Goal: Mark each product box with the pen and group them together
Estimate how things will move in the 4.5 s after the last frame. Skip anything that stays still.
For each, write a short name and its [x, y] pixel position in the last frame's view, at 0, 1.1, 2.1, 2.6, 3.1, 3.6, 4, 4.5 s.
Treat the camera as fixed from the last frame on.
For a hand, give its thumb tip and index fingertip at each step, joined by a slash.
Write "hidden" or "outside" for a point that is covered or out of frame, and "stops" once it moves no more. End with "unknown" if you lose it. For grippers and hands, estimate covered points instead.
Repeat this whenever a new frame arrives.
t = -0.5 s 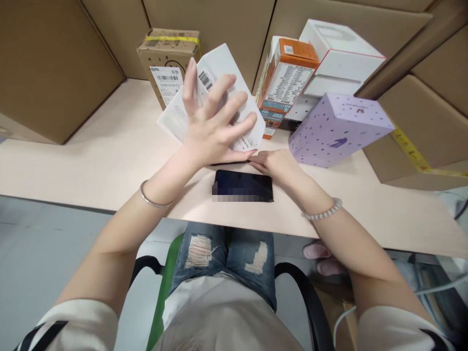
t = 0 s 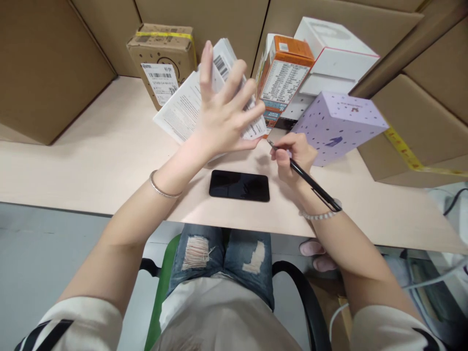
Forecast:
white printed product box: [210, 98] [196, 100] [196, 104] [197, 104] [198, 104] [196, 103] [180, 106] [194, 113]
black pen: [306, 177] [248, 158] [237, 161] stops
black smartphone: [239, 185] [239, 185] [235, 180] [288, 131] [285, 135] [264, 140] [232, 186] [233, 190]
left hand: [265, 133]/[262, 119] [262, 128]/[242, 95] [254, 114]/[240, 93] [248, 105]/[239, 96] [248, 107]/[241, 98] [237, 95]/[240, 98] [226, 95]/[211, 75] [241, 102]/[213, 76]
right hand: [271, 146]/[266, 149] [269, 152]/[261, 149] [246, 193]/[240, 172] [253, 180]/[314, 121] [256, 168]/[307, 121] [251, 171]/[278, 126] [241, 199]/[229, 175] [251, 166]/[246, 152]

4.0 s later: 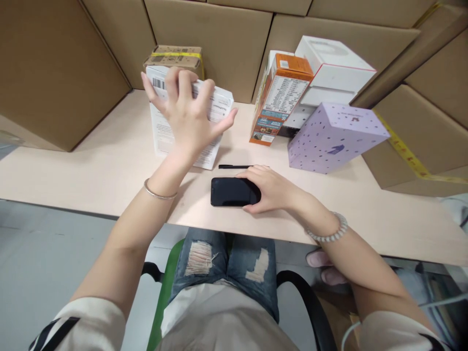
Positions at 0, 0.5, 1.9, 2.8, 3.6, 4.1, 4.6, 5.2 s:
white printed product box: [189, 117] [201, 124] [287, 135] [288, 130] stops
small patterned cardboard box with yellow tape: [175, 61] [175, 61] [175, 61] [175, 61] [155, 82] [150, 115] [128, 113] [161, 127]
black pen: [238, 167] [238, 167] [240, 177] [238, 167] [220, 82] [240, 152] [252, 167] [262, 180]
left hand: [231, 107]/[218, 90] [245, 113]/[219, 90] [294, 143]/[297, 107] [178, 90]/[138, 72] [124, 79]/[157, 101] [159, 156]/[137, 124] [185, 202]/[141, 140] [144, 151]/[141, 136]
right hand: [245, 205]/[233, 181] [255, 172]/[250, 159] [251, 180]/[244, 176] [223, 160]/[225, 166] [204, 82]/[198, 117] [212, 142]/[228, 172] unknown

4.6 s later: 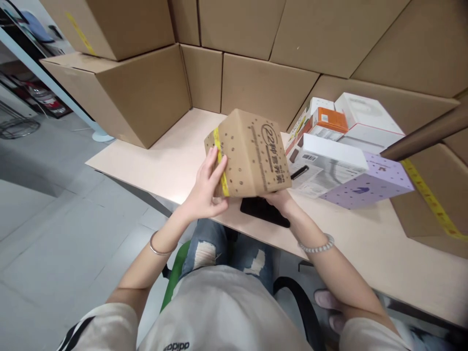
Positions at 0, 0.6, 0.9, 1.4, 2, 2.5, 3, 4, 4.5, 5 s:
small patterned cardboard box with yellow tape: [249, 154] [237, 152] [240, 150] [237, 153] [235, 156] [233, 155] [227, 136] [249, 132] [247, 134] [253, 135]
black pen: [290, 188] [293, 200] [280, 210] [270, 221] [299, 165] [275, 151] [267, 168] [256, 188] stops
black smartphone: [265, 211] [265, 211] [265, 211] [265, 211] [265, 211] [265, 211] [265, 211] [262, 207] [263, 181] [279, 173]
left hand: [232, 202]/[224, 157] [213, 160]/[208, 148] [212, 160]/[216, 154] unknown

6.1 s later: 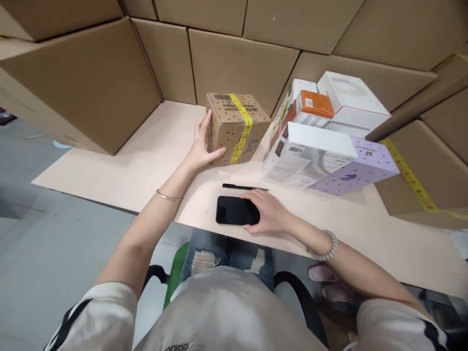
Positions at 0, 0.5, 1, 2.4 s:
small patterned cardboard box with yellow tape: [237, 128] [255, 115] [262, 107] [267, 107]
black smartphone: [238, 211] [246, 211] [246, 210] [250, 208]
left hand: [224, 156]/[209, 112] [242, 131]/[235, 99] [250, 122]/[247, 99] unknown
right hand: [245, 223]/[237, 200] [253, 223]/[244, 198] [252, 222]/[244, 195] [253, 183]/[247, 180]

